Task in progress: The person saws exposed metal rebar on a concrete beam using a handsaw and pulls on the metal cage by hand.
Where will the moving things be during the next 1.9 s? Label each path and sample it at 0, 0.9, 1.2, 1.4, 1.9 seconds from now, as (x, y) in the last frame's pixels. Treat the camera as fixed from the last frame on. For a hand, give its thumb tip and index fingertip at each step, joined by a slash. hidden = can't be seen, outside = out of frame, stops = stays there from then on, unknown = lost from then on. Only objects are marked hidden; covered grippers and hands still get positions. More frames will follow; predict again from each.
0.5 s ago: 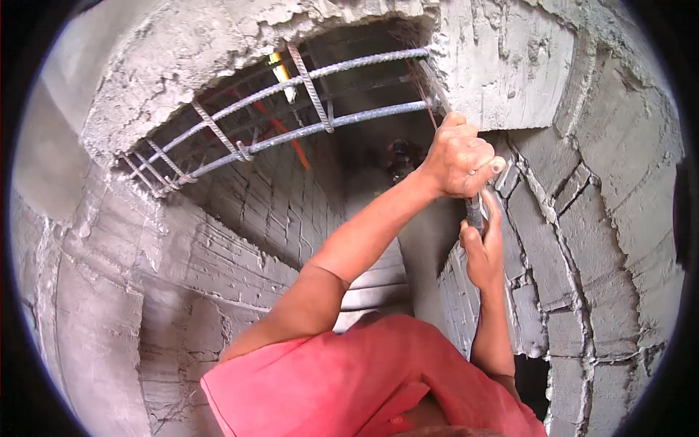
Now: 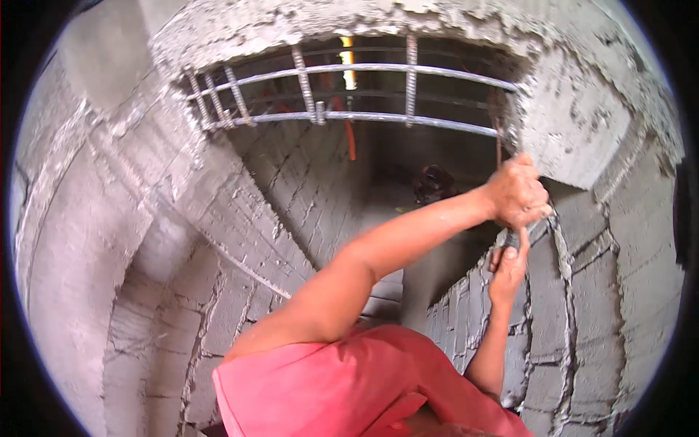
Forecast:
right hand: (513, 244)/(521, 223) (514, 241)/(498, 245) stops

